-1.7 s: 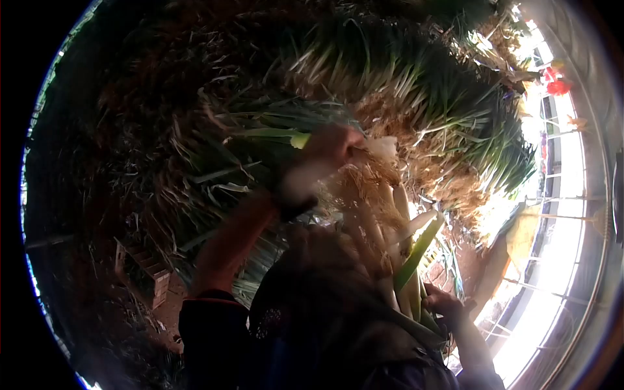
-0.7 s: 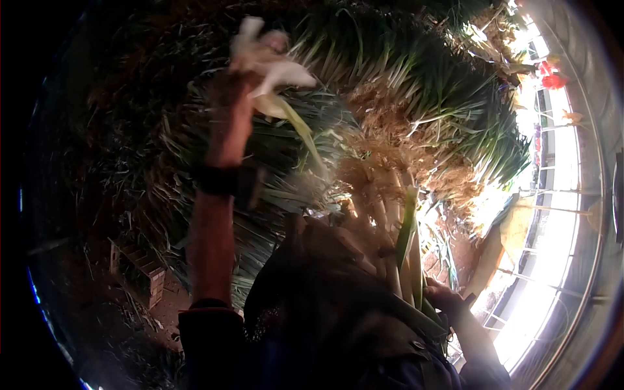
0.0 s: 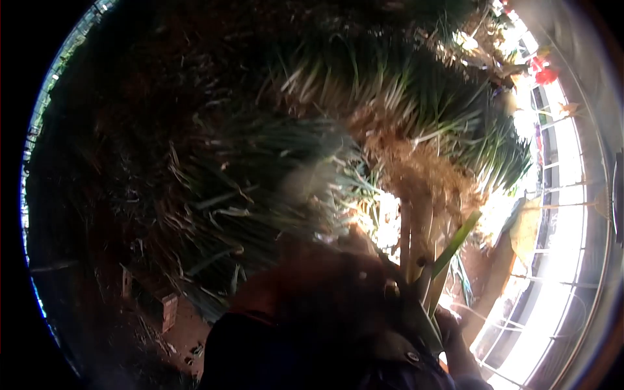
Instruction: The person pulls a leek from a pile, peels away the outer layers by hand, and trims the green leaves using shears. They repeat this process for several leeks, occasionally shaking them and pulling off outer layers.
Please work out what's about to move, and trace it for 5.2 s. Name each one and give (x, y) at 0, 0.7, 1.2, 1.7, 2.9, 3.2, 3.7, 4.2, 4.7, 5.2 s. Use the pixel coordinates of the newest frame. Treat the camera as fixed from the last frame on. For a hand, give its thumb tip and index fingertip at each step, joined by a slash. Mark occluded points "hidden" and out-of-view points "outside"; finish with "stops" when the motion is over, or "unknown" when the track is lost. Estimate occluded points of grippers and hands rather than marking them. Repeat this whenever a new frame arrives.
bundle of leeks: (421, 273) hidden hidden hidden (449, 280) (467, 254) (420, 228) (447, 129) (438, 70) hidden
loose leek leaves: hidden (385, 262) (279, 209) (172, 203) hidden hidden hidden hidden hidden hidden
left hand: (388, 289)/(400, 288) (373, 246)/(376, 249) (267, 228)/(269, 219) (112, 194)/(92, 201) (433, 269)/(434, 263) (444, 262)/(439, 269) (419, 237)/(409, 233) (442, 150)/(434, 135) (433, 77)/(421, 71) (388, 194)/(382, 196)

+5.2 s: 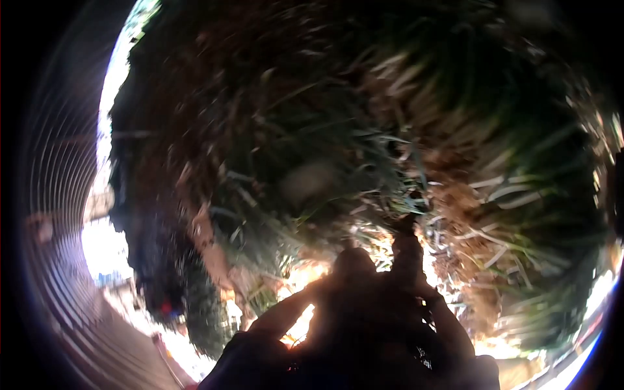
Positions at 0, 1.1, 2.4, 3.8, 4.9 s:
leek: hidden hidden (282, 180) (220, 218) (214, 238)
left hand: (356, 285)/(358, 278) (261, 247)/(260, 245) (261, 223)/(266, 216) (229, 233)/(233, 226) (215, 247)/(208, 241)
right hand: (402, 273)/(408, 262) (284, 240)/(291, 232) (275, 198)/(282, 186) (209, 223)/(212, 219) (214, 234)/(218, 234)

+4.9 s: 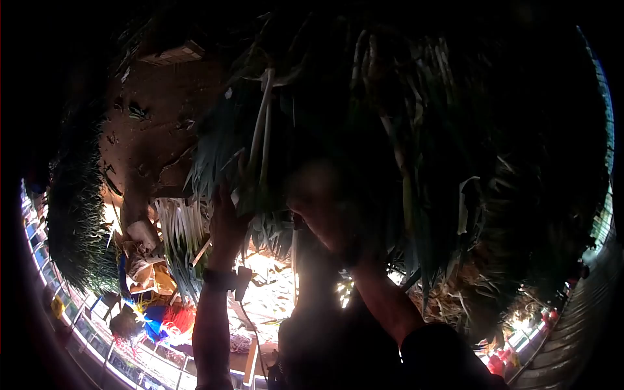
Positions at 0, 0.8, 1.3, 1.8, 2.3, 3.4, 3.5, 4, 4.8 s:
shears: hidden (392, 219) (374, 234) (390, 254) hidden hidden hidden (485, 188) (365, 144)
leek: (255, 180) (261, 163) stops
leek: hidden (420, 177) (410, 171) (493, 180) (464, 199) (467, 203) (468, 206) (464, 215) (394, 130)
left hand: (241, 200)/(227, 176) (384, 266)/(374, 233) (374, 284)/(371, 274) (415, 281)/(403, 258) (445, 282)/(435, 256) (462, 291)/(460, 271) (464, 285)/(466, 264) (484, 208)/(474, 203) (376, 197)/(359, 162)
right hand: (293, 191)/(297, 192) (354, 273)/(350, 261) (409, 190)/(415, 175) (491, 200)/(492, 175) (473, 221)/(460, 207) (472, 247)/(486, 217) (474, 250)/(487, 220) (472, 262)/(479, 229) (429, 208)/(452, 156)

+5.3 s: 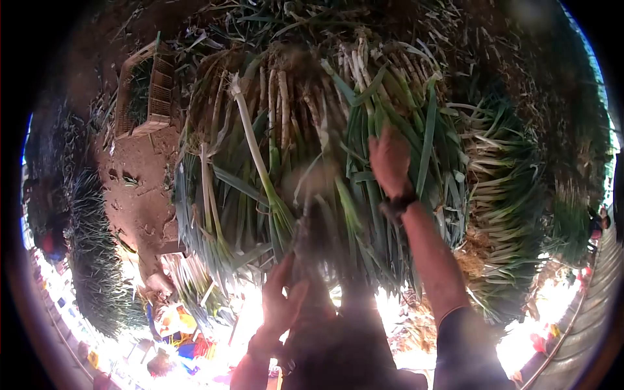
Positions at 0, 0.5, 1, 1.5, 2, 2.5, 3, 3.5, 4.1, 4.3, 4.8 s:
shears: (303, 229) (369, 235) (405, 266) (412, 219) (398, 182) (237, 196) (322, 216) (391, 256) (407, 249) (400, 206) (399, 248)
leek: (377, 117) (395, 158) (418, 209) (418, 216) (410, 214) (285, 175) (254, 170) stops
leek: hidden hidden hidden hidden (370, 119) (370, 119) (372, 126) (397, 190) (399, 202) (398, 203) (413, 208)
left hand: (303, 281)/(290, 252) (364, 287)/(347, 261) (397, 304)/(395, 281) (410, 250)/(402, 232) (403, 196)/(389, 201) (262, 238)/(252, 212) (328, 271)/(310, 242) (378, 296)/(374, 273) (401, 284)/(400, 263) (399, 237)/(390, 225) (379, 275)/(376, 251)
right hand: (369, 135)/(384, 119) (395, 192)/(405, 166) (412, 254)/(423, 226) (419, 256)/(425, 229) (418, 255)/(423, 228) (328, 251)/(338, 213) (373, 143)/(384, 134) (404, 228)/(413, 207) (413, 245)/(422, 222) (414, 248)/(421, 226) (419, 257)/(430, 232)

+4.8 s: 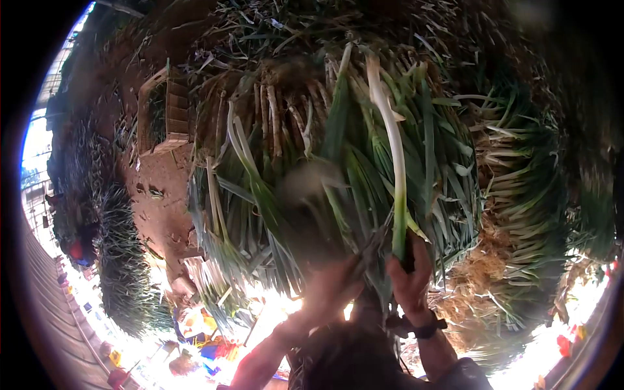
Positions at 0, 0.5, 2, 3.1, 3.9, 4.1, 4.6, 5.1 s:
shears: (373, 246) (258, 224) (396, 267) (400, 210) (323, 235) (252, 231) (319, 231) (375, 246)
leek: (400, 205) (251, 182) stops
leek: (341, 83) (337, 89) (413, 192) (416, 216) (370, 177) (276, 177) (272, 160) (272, 160)
leek: hidden hidden hidden hidden hidden (338, 143) (348, 152) (388, 203)
left hand: (351, 273)/(348, 248) (264, 275)/(253, 252) (389, 306)/(380, 280) (403, 229)/(392, 214) (331, 286)/(321, 255) (269, 274)/(246, 246) (319, 272)/(307, 247) (373, 285)/(366, 265)
right hand: (390, 255)/(401, 228) (316, 129)/(345, 108) (418, 230)/(417, 218) (427, 251)/(429, 237) (371, 236)/(375, 206) (282, 220)/(292, 194) (361, 177)/(367, 158) (399, 244)/(404, 216)

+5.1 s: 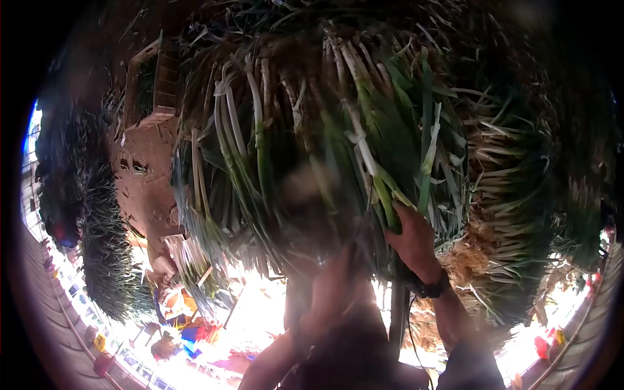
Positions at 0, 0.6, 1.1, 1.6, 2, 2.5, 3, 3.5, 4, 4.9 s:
shears: (364, 229) (356, 174) (231, 221) (288, 206) (343, 236) (360, 248) (358, 202) (372, 245) (220, 223) (337, 257)
leek: (380, 185) (384, 199) (264, 153) (271, 139) stops
leek: hidden hidden (314, 121) (334, 126) (365, 179) (382, 206) (392, 212) (426, 189) (249, 197) (260, 185)
leek: hidden hidden hidden (317, 175) (317, 175) (317, 175) (317, 175) (317, 175) (317, 175) (364, 203)
left hand: (361, 270)/(354, 248) (357, 189)/(348, 186) (242, 262)/(234, 240) (290, 257)/(273, 231) (337, 275)/(329, 247) (351, 284)/(347, 263) (359, 220)/(351, 205) (349, 275)/(345, 247) (233, 264)/(215, 236) (326, 292)/(321, 269)
right hand: (389, 228)/(395, 200) (397, 243)/(401, 219) (276, 213)/(279, 180) (339, 154)/(345, 140) (370, 216)/(380, 198) (386, 247)/(397, 222) (404, 252)/(412, 227) (428, 254)/(439, 216) (262, 233)/(270, 210) (372, 214)/(374, 194)

